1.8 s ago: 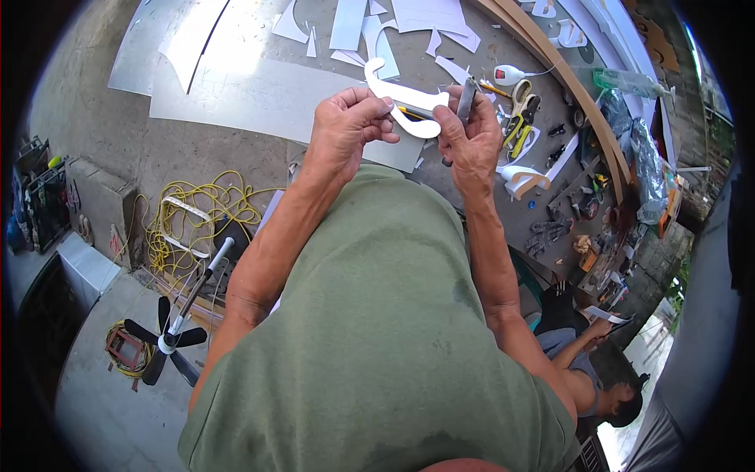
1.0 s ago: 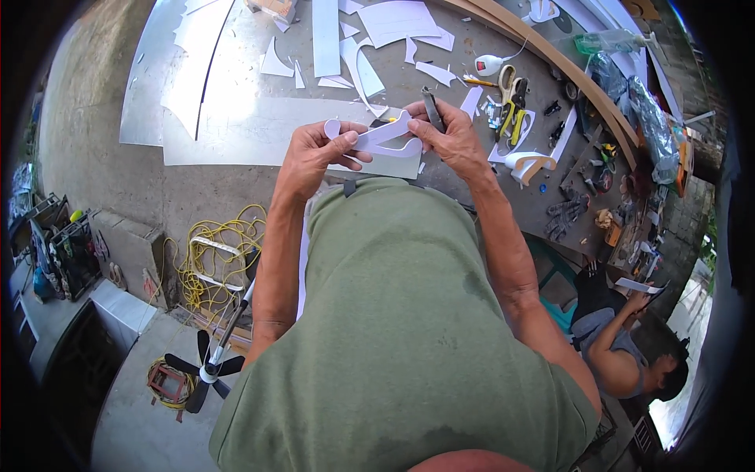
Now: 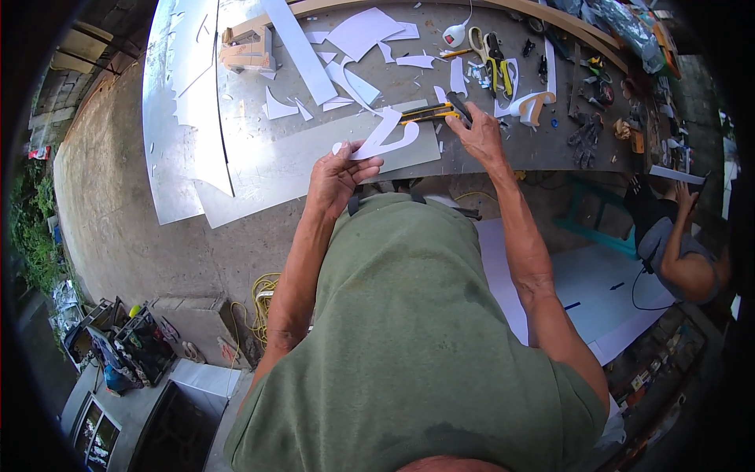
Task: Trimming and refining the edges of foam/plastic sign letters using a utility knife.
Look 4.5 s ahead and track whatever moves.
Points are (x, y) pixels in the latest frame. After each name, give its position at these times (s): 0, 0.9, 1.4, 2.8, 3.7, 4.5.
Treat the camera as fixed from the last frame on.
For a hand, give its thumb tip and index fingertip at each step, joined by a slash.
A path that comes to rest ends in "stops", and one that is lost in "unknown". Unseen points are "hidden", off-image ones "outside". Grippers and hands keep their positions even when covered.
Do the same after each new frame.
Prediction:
flat white letter cutout: (377, 138) (544, 113) (569, 126) (463, 89) (454, 102) (452, 80)
3D letter with brown face and white sides: (531, 107) (531, 107) (531, 107) (448, 114) (440, 110) (442, 96)
dark gray sanding stick: (460, 110) (435, 77) stops
left hand: (345, 141)/(365, 143) (465, 150)/(458, 138) (512, 114)/(506, 98) (426, 92)/(429, 84) (439, 112)/(433, 83) (448, 90)/(433, 72)
right hand: (449, 114)/(461, 110) (547, 123)/(533, 121) (574, 138)/(560, 136) (475, 115)/(470, 92) (465, 133)/(468, 97) (461, 124)/(463, 90)

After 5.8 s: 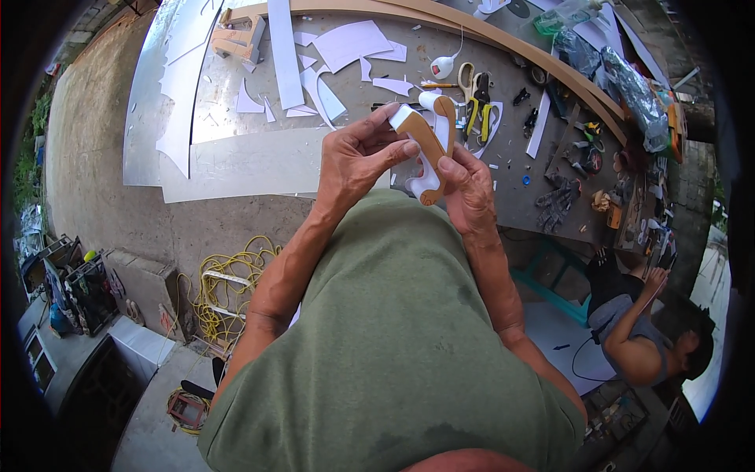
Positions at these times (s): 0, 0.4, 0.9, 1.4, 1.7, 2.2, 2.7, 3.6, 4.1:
3D letter with brown face and white sides: (427, 147) (421, 155) (424, 157) (427, 168) (429, 170) (431, 173) (436, 179) (453, 159) (447, 144)
left hand: (410, 146)/(397, 106) (390, 141)/(391, 117) (397, 153)/(395, 117) (417, 154)/(408, 126) (422, 157)/(414, 124) (424, 163)/(417, 127) (432, 174)/(422, 130) (408, 152)/(420, 141) (433, 198)/(426, 167)
right hand: (446, 162)/(431, 137) (438, 174)/(426, 146) (435, 177)/(432, 141) (460, 155)/(456, 118) (458, 155)/(453, 119) (462, 161)/(455, 122) (469, 170)/(458, 128) (493, 142)/(478, 109) (486, 130)/(476, 103)

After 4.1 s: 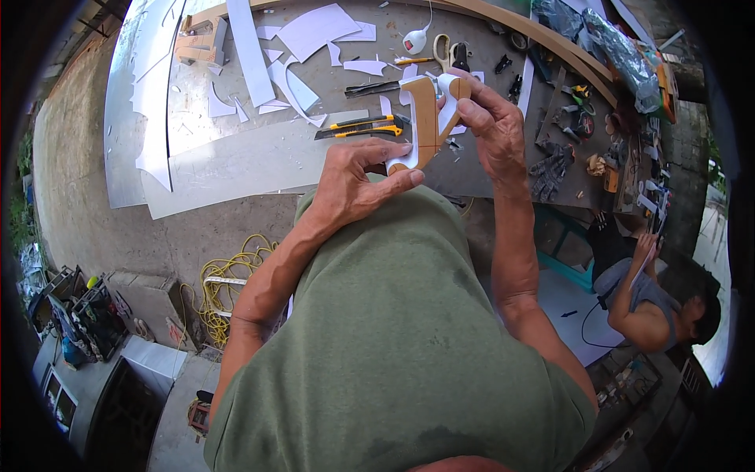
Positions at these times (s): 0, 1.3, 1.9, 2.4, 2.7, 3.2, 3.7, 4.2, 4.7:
3D letter with brown face and white sides: (426, 122) (352, 94) (371, 74) (395, 75) (425, 71) (430, 69) (397, 98) (404, 98) (425, 112)
left hand: (417, 180)/(407, 148) (328, 80)/(346, 79) (375, 74)/(371, 80) (401, 81)/(389, 77) (401, 120)/(403, 75) (407, 136)/(406, 77) (396, 114)/(385, 77) (408, 118)/(392, 79) (430, 145)/(405, 87)
right hand: (466, 102)/(453, 75) (403, 134)/(387, 134) (401, 117)/(386, 120) (418, 129)/(399, 121) (457, 127)/(423, 120) (454, 129)/(427, 115) (420, 165)/(419, 127) (418, 166)/(414, 126) (435, 167)/(423, 121)

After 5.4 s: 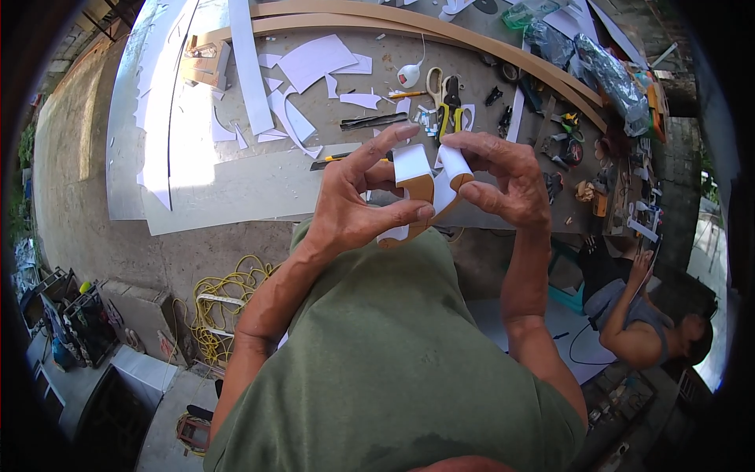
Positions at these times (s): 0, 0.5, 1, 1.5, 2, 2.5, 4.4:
3D letter with brown face and white sides: (423, 189) (424, 198) (415, 209) (413, 215) (420, 206) (418, 172) (460, 85)
left hand: (428, 209)/(412, 131) (424, 220)/(418, 155) (411, 224)/(415, 157) (404, 235)/(418, 166) (415, 230)/(412, 147) (422, 164)/(390, 114) (416, 90)/(400, 70)
right hand: (463, 193)/(451, 138) (462, 201)/(453, 156) (479, 183)/(445, 161) (472, 193)/(436, 179) (481, 200)/(448, 149) (443, 160)/(427, 153) (493, 109)/(475, 83)

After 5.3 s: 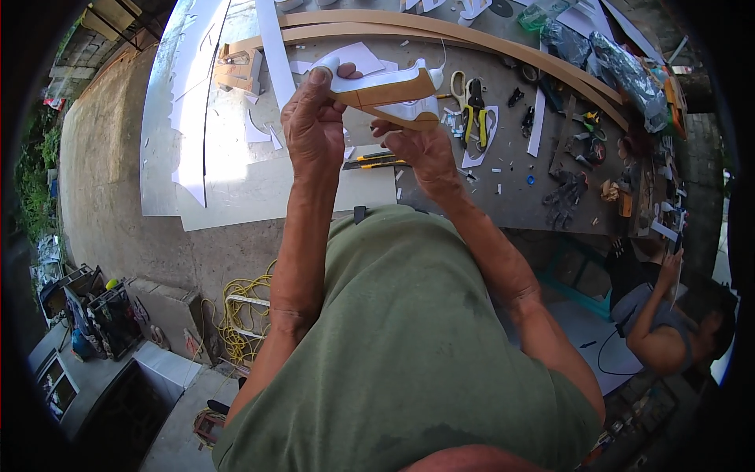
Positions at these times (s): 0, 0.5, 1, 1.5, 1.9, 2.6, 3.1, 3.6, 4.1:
3D letter with brown face and white sides: (386, 94) (306, 221) (322, 256) (310, 244) (312, 241) (330, 236) (345, 188) (365, 171) (416, 175)
dark gray sanding stick: (403, 123) (403, 123) (390, 126) (341, 153) (340, 169) (338, 170) (367, 138) (386, 137) (448, 145)
left hand: (317, 76)/(335, 66) (261, 187)/(277, 173) (308, 213)/(322, 192) (320, 214)/(329, 178) (338, 225)/(337, 178) (344, 207)/(347, 175) (366, 157)/(359, 142) (358, 150)/(365, 144) (362, 152)/(368, 149)
right hand: (400, 134)/(396, 113) (436, 148)/(433, 143) (413, 127)/(406, 117) (379, 165)/(365, 137) (381, 181)/(366, 150) (373, 182)/(358, 157) (357, 176)/(372, 138) (379, 151)/(384, 142) (444, 152)/(451, 155)

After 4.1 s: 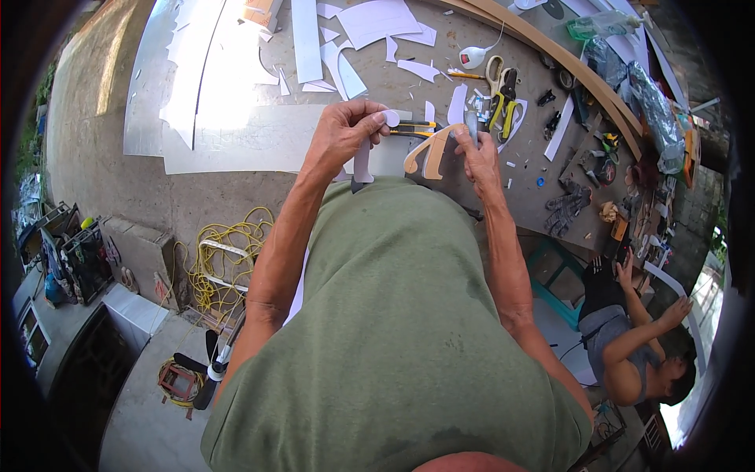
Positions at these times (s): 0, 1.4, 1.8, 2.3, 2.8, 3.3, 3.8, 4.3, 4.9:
flat white letter cutout: (362, 157) (399, 99) (399, 121) (374, 204) (372, 214) (386, 197) (420, 184) (427, 174) (427, 174)
3D letter with brown face and white sides: (434, 151) (441, 174) (441, 174) (441, 174) (441, 174) (441, 174) hidden hidden hidden
dark gray sanding stick: (472, 127) (480, 109) (465, 112) (437, 165) (438, 183) (441, 149) (454, 141) (450, 119) (444, 114)
left hand: (382, 115)/(387, 112) (428, 139)/(415, 133) (426, 121)/(404, 97) (420, 171)/(418, 168) (423, 189)/(415, 190) (429, 159)/(424, 162) (434, 125)/(438, 136) (432, 117)/(437, 128) (423, 109)/(431, 127)
right hand: (462, 132)/(467, 136) (464, 103)/(466, 92) (447, 120)/(454, 96) (446, 170)/(435, 136) (442, 201)/(431, 162) (445, 171)/(438, 130) (455, 155)/(454, 114) (458, 140)/(454, 104) (442, 140)/(444, 103)

